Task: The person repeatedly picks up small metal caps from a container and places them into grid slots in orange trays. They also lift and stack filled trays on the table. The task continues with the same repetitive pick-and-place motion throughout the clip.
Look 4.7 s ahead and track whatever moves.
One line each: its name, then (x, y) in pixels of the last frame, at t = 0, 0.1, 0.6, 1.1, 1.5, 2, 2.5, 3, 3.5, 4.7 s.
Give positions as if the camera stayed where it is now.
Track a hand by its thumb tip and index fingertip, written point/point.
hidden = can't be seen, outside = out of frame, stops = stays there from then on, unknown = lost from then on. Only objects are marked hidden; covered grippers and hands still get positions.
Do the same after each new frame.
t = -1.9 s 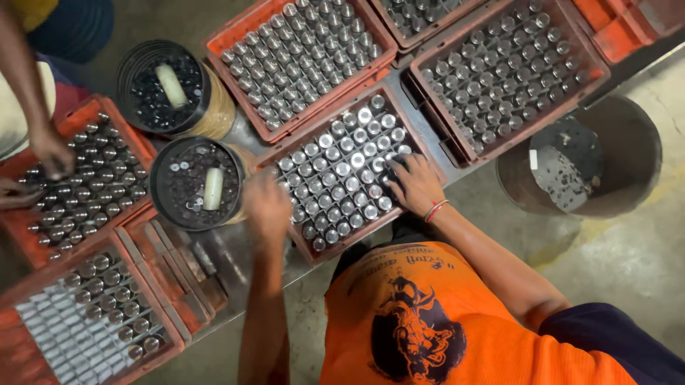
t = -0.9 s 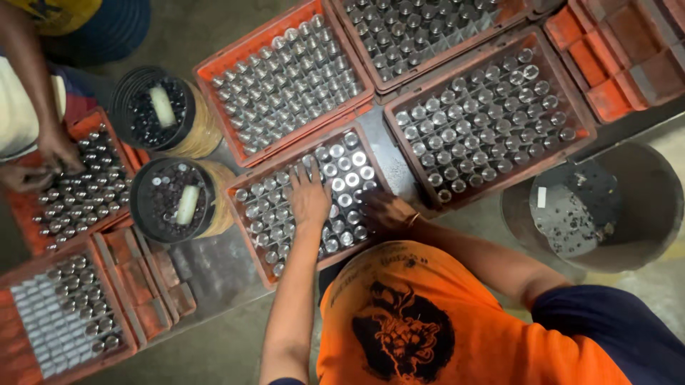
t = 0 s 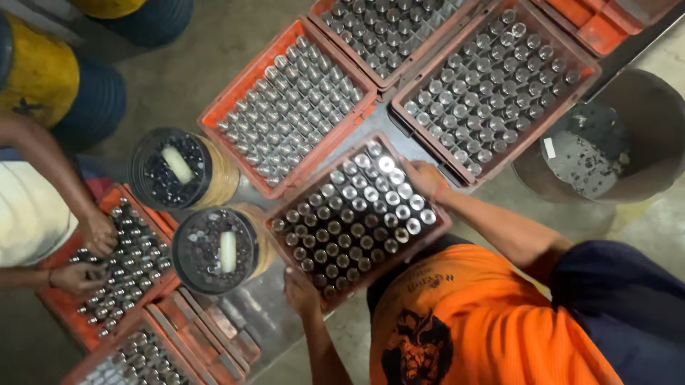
faded orange tray full of metal cylinders: (356, 219) (357, 225) (358, 229) (418, 177) (449, 138) (461, 119) (493, 90) (516, 75) (519, 68) (540, 50)
left hand: (290, 265)/(297, 265) (284, 266)/(288, 264) (289, 258)/(299, 253) (349, 219)/(363, 220) (393, 182)/(390, 189) (430, 130)/(418, 138) (453, 91)/(441, 97) (476, 82)/(463, 91) (433, 46)/(432, 38) (456, 60)/(429, 53)
right hand: (398, 155)/(404, 171) (405, 168)/(409, 183) (403, 188)/(417, 180) (485, 86)/(495, 90) (523, 20)/(525, 43) (534, 32)/(548, 45) (584, 2)/(598, 5) (660, 39)/(640, 53) (648, 44)/(635, 47) outside

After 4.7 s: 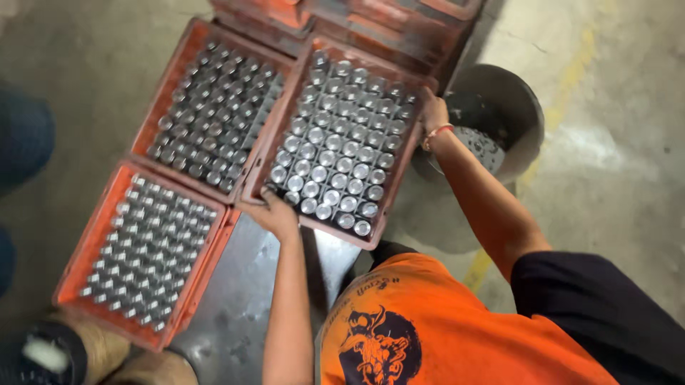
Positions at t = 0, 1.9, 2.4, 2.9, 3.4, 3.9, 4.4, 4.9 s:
faded orange tray full of metal cylinders: (340, 141) (354, 130) stops
left hand: (261, 187)/(236, 186) (189, 299)/(166, 305) (273, 345)/(230, 353) outside outside outside outside outside

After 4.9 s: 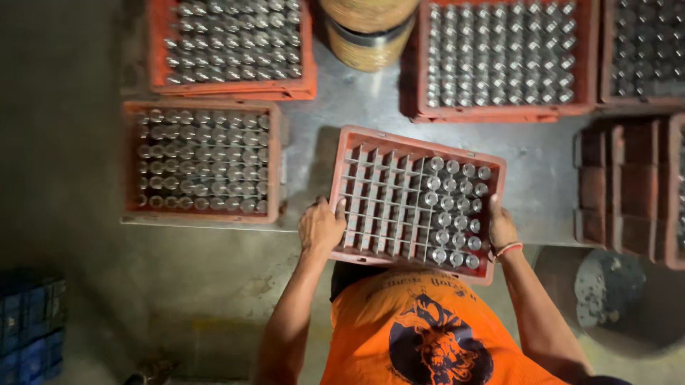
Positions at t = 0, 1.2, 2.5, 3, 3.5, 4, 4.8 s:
partly filled orange grid tray: (414, 203) (471, 193) (487, 188) (475, 191) stops
faded orange tray full of metal cylinders: (201, 161) (201, 161) (201, 161) (201, 161) (201, 158) (228, 186) (281, 202)
left hand: (342, 201)/(325, 207) (412, 198)/(395, 200) (410, 204)/(388, 196) (250, 199)/(243, 201) (128, 135)/(122, 143) (187, 85)/(185, 95) (231, 104)/(239, 115)
right hand: (493, 188)/(476, 198) (572, 170)/(571, 181) (500, 199)/(510, 187) (386, 228)/(388, 214) (250, 151)/(265, 157) (281, 178)/(283, 199) (330, 181)/(344, 189)

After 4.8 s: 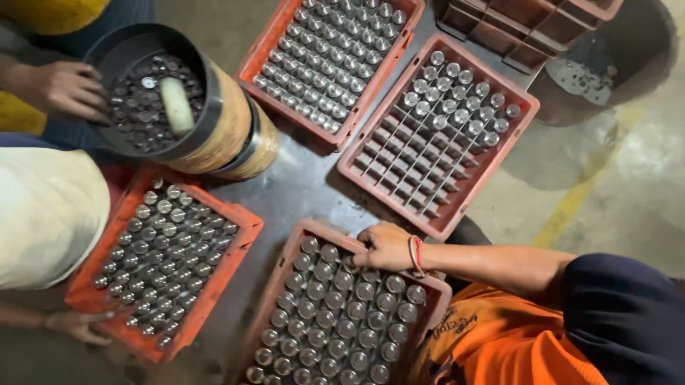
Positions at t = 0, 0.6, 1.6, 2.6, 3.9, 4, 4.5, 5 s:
faded orange tray full of metal cylinders: (340, 315) (499, 62) outside outside outside stops
left hand: (222, 305)/(236, 302) (386, 141)/(393, 146) outside outside (408, 198)/(396, 214) (415, 203)/(400, 218) (415, 210)/(403, 226) (407, 190)/(395, 207)
right hand: (352, 262)/(367, 251) outside outside outside (475, 44)/(482, 61) (475, 47)/(483, 65) (473, 56)/(477, 68) (463, 43)/(469, 58)

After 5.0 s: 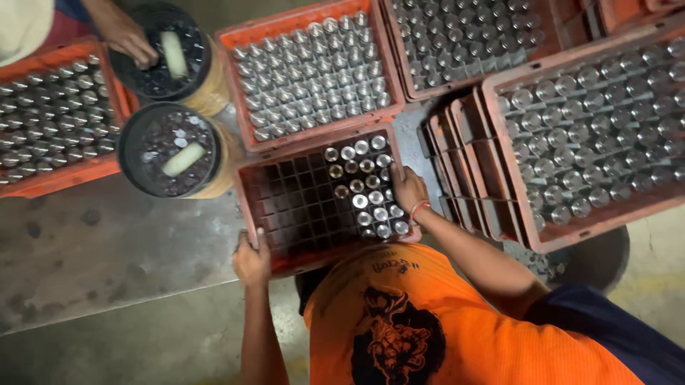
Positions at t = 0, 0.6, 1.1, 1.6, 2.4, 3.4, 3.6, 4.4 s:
bright orange tray full of metal cylinders: (310, 75) (310, 75) (310, 75) (310, 75) (312, 69) (320, 98) (322, 107) (319, 165)
left hand: (262, 227)/(250, 231) (268, 223)/(250, 226) (268, 229)/(256, 229) (269, 233)/(257, 232) (251, 107)/(244, 121) (244, 127)/(237, 140) (243, 135)/(235, 146) (251, 218)/(239, 228)
right hand: (391, 161)/(396, 174) (387, 156)/(397, 172) (386, 164)/(398, 175) (392, 170)/(403, 175) (384, 87)/(395, 101) (416, 110)/(421, 123) (418, 114)/(427, 124) (428, 208)/(430, 206)

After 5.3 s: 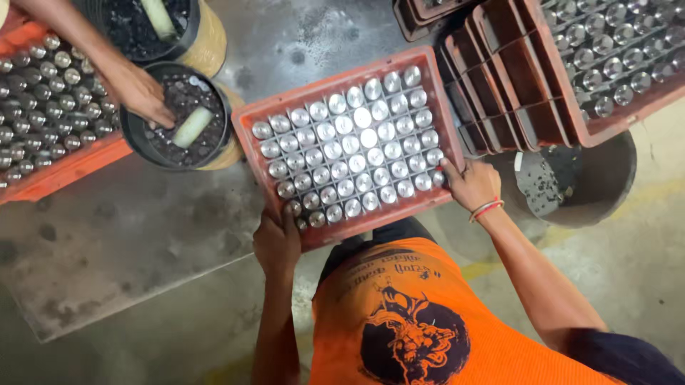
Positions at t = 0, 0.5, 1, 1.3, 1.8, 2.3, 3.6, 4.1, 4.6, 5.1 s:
bright orange tray full of metal cylinders: (351, 150) (355, 145) (344, 122) (340, 119) (336, 116) (356, 134) (341, 143) (334, 142) (349, 121) (349, 121)
handful of small dark caps: hidden hidden hidden hidden hidden hidden (150, 24) (89, 11) (328, 172) (351, 233)
left hand: (290, 207)/(279, 215) (289, 201)/(282, 211) (286, 182)/(279, 194) (276, 170)/(268, 190) (277, 175)/(273, 193) (207, 95)/(187, 95) (153, 23)/(140, 23) outside (328, 160)/(328, 148) (352, 221)/(359, 224)
right hand: (442, 160)/(457, 172) (448, 148)/(465, 168) (443, 115)/(462, 133) (436, 111)/(449, 127) (433, 112)/(454, 127) (454, 118)/(460, 125) (448, 125)/(453, 142) (446, 122)/(448, 136) (378, 149)/(373, 127) (330, 153)/(325, 147)

